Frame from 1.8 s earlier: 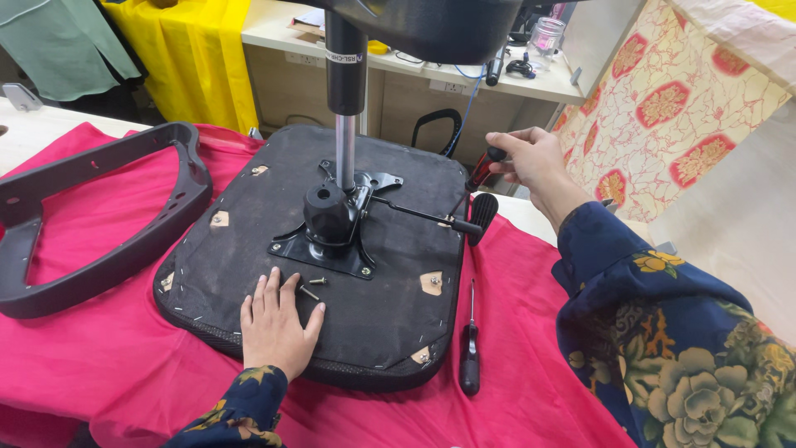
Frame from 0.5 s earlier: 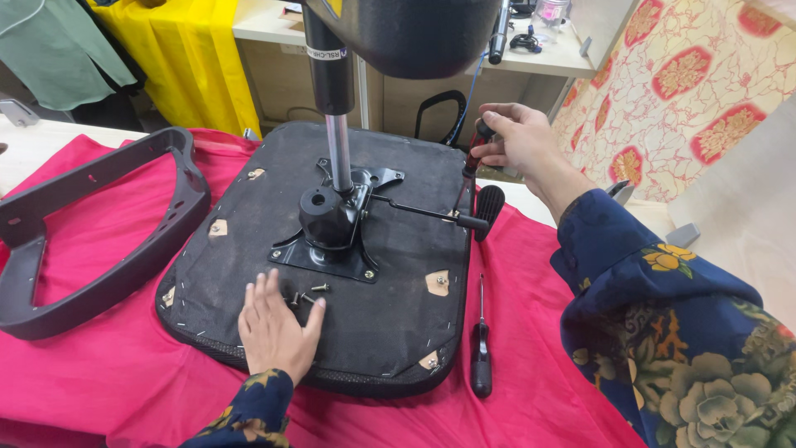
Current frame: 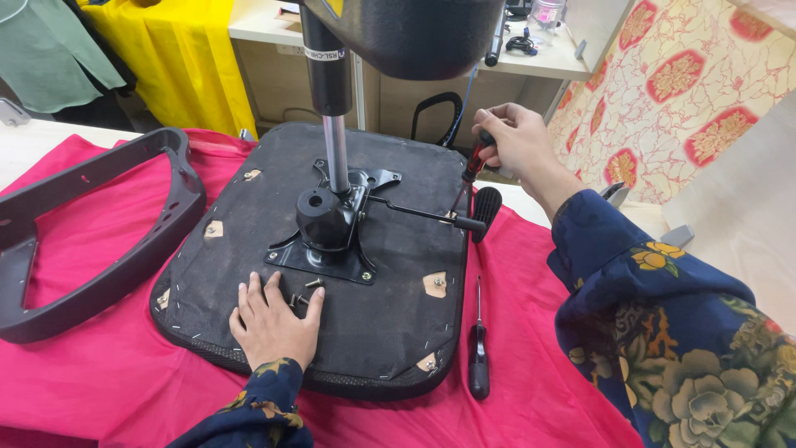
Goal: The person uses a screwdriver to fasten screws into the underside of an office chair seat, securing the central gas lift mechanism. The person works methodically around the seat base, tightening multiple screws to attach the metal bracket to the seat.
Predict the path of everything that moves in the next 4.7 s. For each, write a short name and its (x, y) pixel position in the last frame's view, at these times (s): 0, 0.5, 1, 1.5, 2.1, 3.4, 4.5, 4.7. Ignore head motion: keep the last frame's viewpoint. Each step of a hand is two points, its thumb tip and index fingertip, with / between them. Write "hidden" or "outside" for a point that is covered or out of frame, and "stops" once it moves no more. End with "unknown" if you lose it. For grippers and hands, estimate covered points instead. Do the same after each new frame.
right hand: (485, 114)/(481, 116) (490, 126)/(501, 124) (488, 129)/(501, 130) (509, 118)/(498, 113) (498, 120)/(496, 123) (486, 130)/(504, 129) (492, 119)/(489, 119) (467, 126)/(483, 127)

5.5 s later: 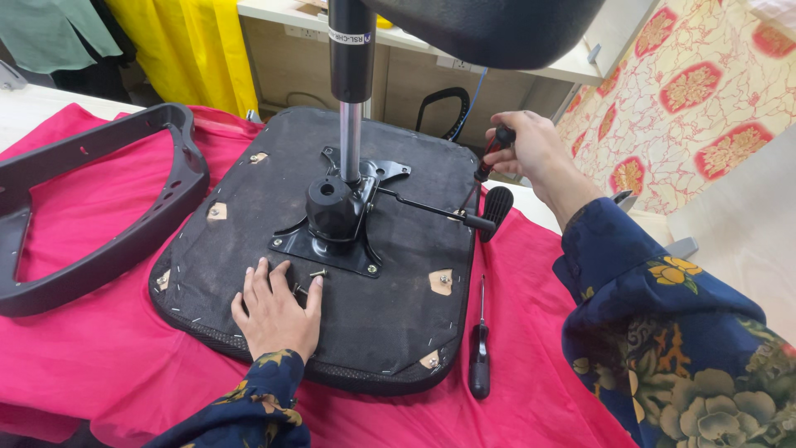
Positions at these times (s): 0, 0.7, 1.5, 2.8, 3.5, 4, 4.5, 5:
red and black screwdriver: (484, 169) (488, 169) (490, 168) (496, 182) (497, 180) (482, 173) stops
right hand: (508, 116)/(495, 123) (506, 122)/(501, 123) (508, 120)/(506, 124) (518, 138)/(523, 133) (518, 130)/(518, 139) (495, 130)/(506, 130) (514, 122)/(507, 115) (500, 122)/(503, 121)

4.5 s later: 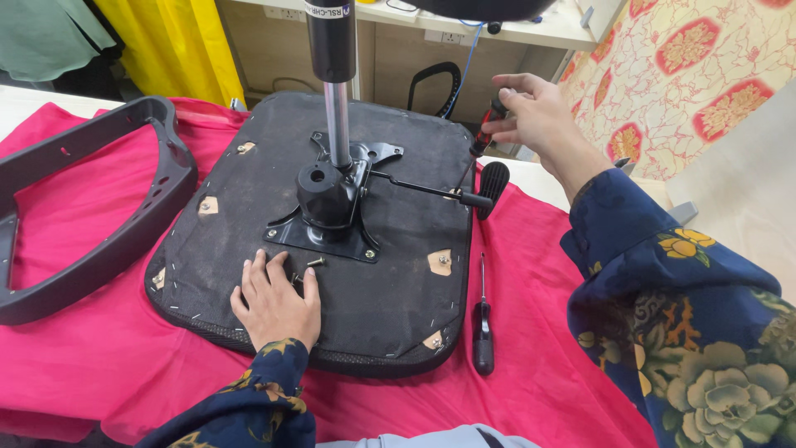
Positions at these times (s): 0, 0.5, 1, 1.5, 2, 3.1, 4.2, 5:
right hand: (506, 91)/(498, 84) (491, 93)/(495, 91) (492, 103)/(508, 98) (495, 87)/(497, 88) (507, 82)/(489, 85) (507, 104)/(513, 100) (505, 96)/(494, 87) (495, 98)/(491, 88)

